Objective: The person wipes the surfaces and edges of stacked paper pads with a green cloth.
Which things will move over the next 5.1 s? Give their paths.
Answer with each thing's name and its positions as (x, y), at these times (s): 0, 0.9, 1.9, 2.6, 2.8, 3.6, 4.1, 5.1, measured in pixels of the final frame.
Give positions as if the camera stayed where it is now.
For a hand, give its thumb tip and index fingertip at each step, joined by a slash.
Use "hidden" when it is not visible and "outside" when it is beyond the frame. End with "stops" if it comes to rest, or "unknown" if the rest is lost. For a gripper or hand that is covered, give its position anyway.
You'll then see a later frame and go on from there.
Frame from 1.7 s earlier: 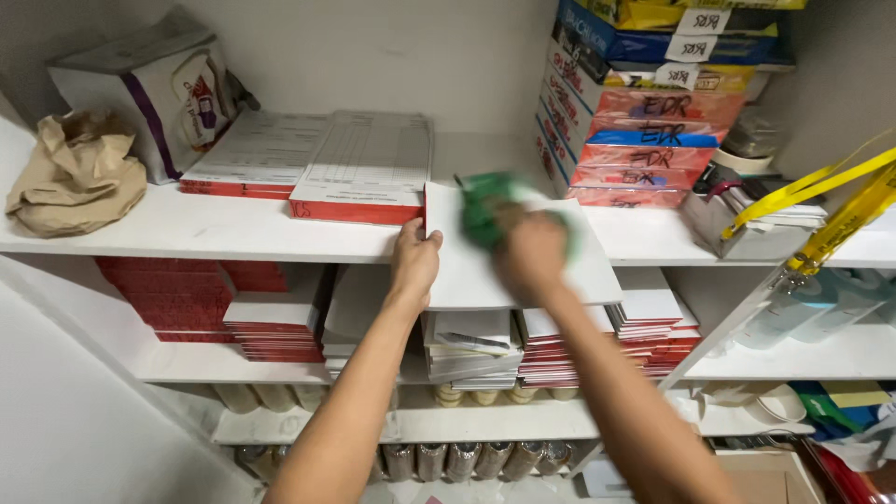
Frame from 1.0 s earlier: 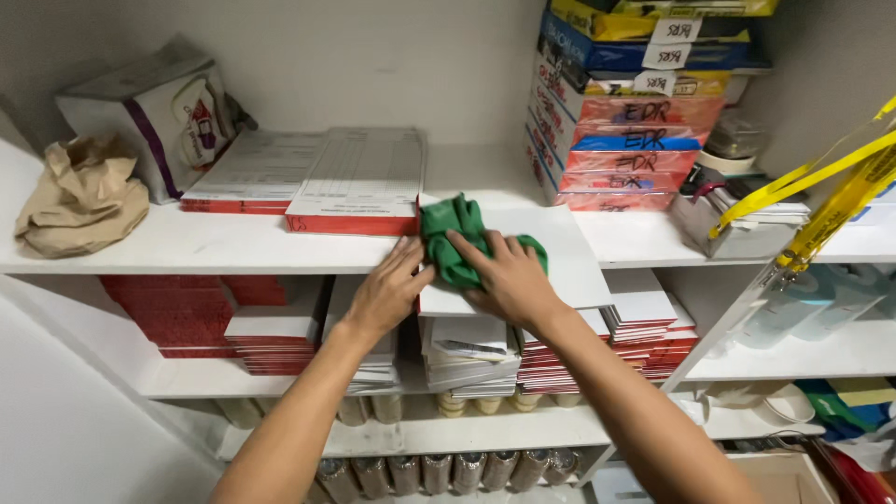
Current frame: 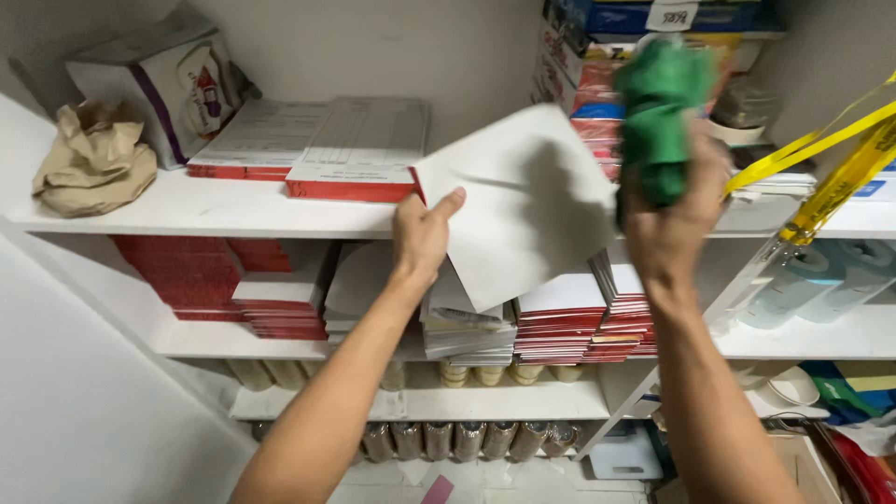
green cloth: (661, 119) (535, 201) (534, 220) (502, 162) (455, 162) (477, 179) (479, 189) (479, 189)
white paper pad with red binding: (515, 203) (487, 241) (495, 236) (285, 51) (242, 82) (237, 130) (244, 134) (251, 134)
left hand: (461, 200)/(454, 209) (408, 220)/(411, 224) (456, 237)/(437, 220) (268, 86)/(248, 44) (241, 109)/(290, 102) (237, 172)/(269, 143) (249, 181)/(200, 157) (207, 175)/(199, 156)
right hand: (639, 172)/(691, 128) (544, 259)/(549, 211) (546, 270)/(546, 238) (505, 197)/(523, 151) (463, 194)/(481, 150) (478, 213)/(499, 172) (375, 158)/(400, 149) (308, 176)/(308, 178)

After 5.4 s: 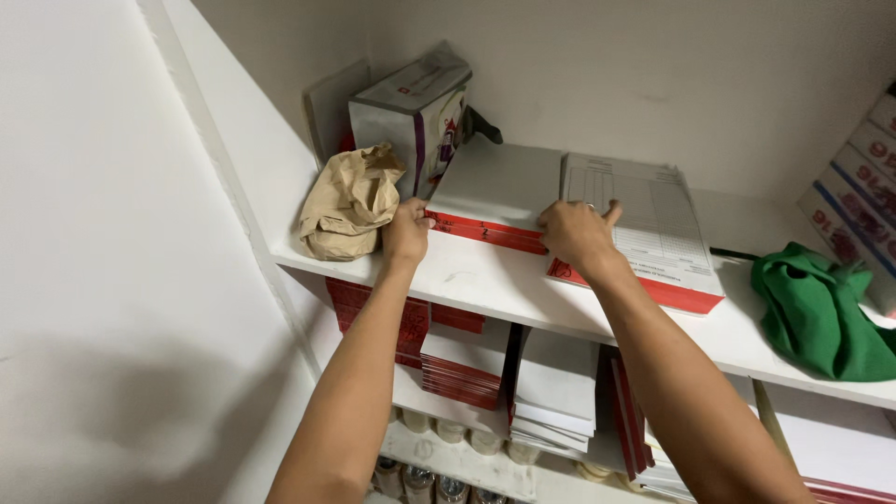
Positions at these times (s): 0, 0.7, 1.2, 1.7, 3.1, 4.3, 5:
left hand: (444, 222)/(444, 204) (458, 225)/(441, 203) (455, 225)/(444, 200) (459, 224)/(444, 192) (442, 228)/(430, 190) (449, 231)/(439, 205) (430, 213)/(423, 202)
right hand: (552, 243)/(543, 246) (555, 242)/(542, 241) (549, 244)/(545, 240) (551, 245)/(539, 236) (541, 261)/(528, 239) (559, 244)/(539, 238) (540, 243)/(521, 225)

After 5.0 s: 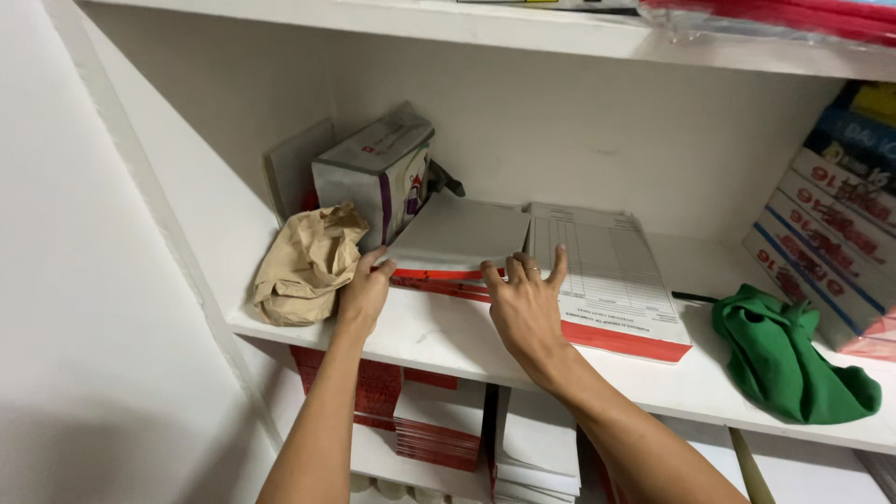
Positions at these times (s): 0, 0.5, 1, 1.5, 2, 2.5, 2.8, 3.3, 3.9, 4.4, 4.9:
green cloth: (784, 357) (784, 357) (784, 357) (784, 357) (784, 357) (784, 357) (784, 357) (726, 320) outside outside outside
left hand: (396, 268)/(389, 256) (423, 280)/(407, 255) (423, 278)/(408, 250) (425, 283)/(411, 243) (420, 278)/(409, 261) (411, 281)/(406, 256) (400, 277)/(408, 256) (390, 284)/(376, 255) outside outside outside
right hand: (510, 295)/(489, 278) (517, 290)/(504, 290) (511, 291)/(500, 290) (518, 289)/(505, 282) (538, 300)/(532, 280) unknown

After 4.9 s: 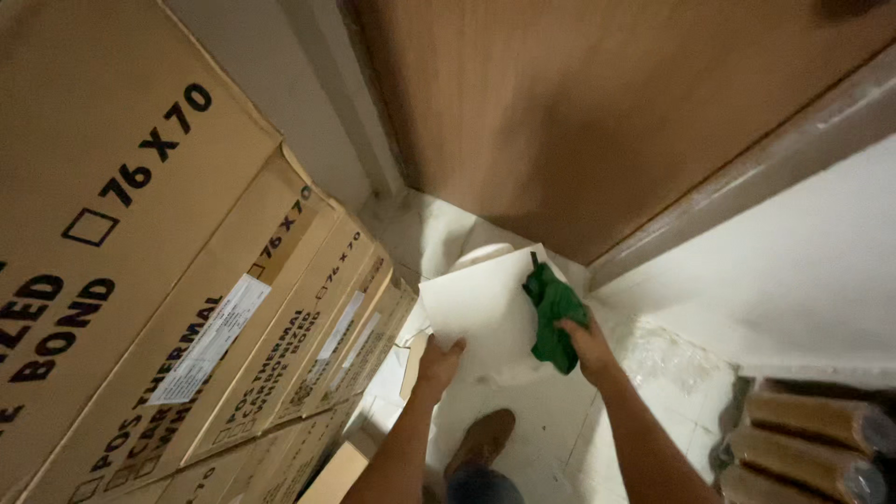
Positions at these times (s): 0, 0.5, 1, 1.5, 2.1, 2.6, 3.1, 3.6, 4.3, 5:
green cloth: (554, 315) (542, 335) outside hidden hidden hidden hidden hidden hidden hidden
white paper pad with red binding: (487, 308) (503, 308) (795, 490) hidden hidden hidden hidden hidden hidden hidden
left hand: (468, 342)/(437, 341) (483, 326)/(475, 324) outside/(784, 457) unknown
right hand: (554, 324)/(565, 310) (544, 351)/(563, 327) (862, 441)/outside unknown

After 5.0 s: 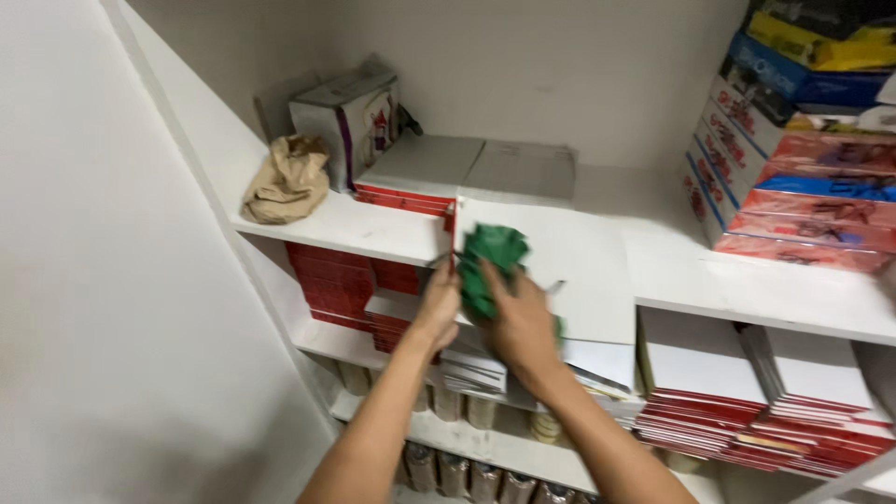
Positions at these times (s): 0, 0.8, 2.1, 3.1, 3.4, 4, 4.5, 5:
green cloth: (494, 266) (592, 253) (597, 224) (609, 236) stops
white paper pad with red binding: (546, 273) (536, 260) (391, 177) (414, 158) stops
left hand: (477, 270)/(476, 255) (493, 278)/(488, 251) (387, 186)/(394, 171) (400, 200)/(383, 179) (388, 192)/(369, 176) (386, 191)/(370, 174) (376, 191)/(373, 172) (376, 187)/(371, 165)
right hand: (490, 320)/(492, 268) (588, 302)/(599, 257) (594, 250)/(621, 210) (459, 216)/(461, 174) (459, 214)/(453, 206) (460, 210)/(456, 203) (459, 214)/(458, 208) (483, 203)/(492, 187)

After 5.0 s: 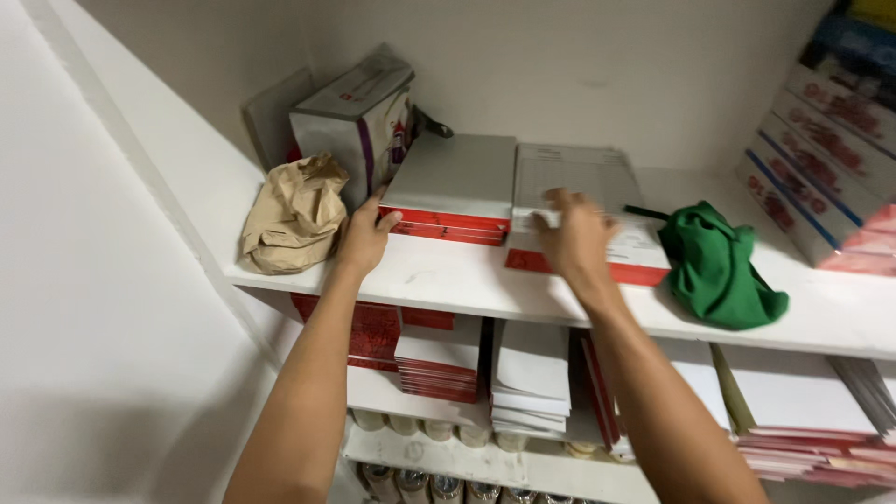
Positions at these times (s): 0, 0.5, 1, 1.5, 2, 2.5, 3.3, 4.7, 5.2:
green cloth: (714, 266) (711, 259) (486, 441) outside outside outside outside (831, 355) (674, 286)
white paper pad with red binding: (452, 178) (444, 196) stops
white paper pad with red binding: hidden hidden outside outside outside outside outside (663, 304) (706, 304)
left hand: (407, 215)/(395, 186) (378, 298)/(374, 269) outside outside outside outside outside (604, 298)/(595, 304) (622, 326)/(576, 294)
right hand: (544, 228)/(552, 209) (691, 273)/(736, 254) (511, 456)/(494, 400) outside outside outside outside (810, 395)/(832, 332) (676, 334)/(669, 273)

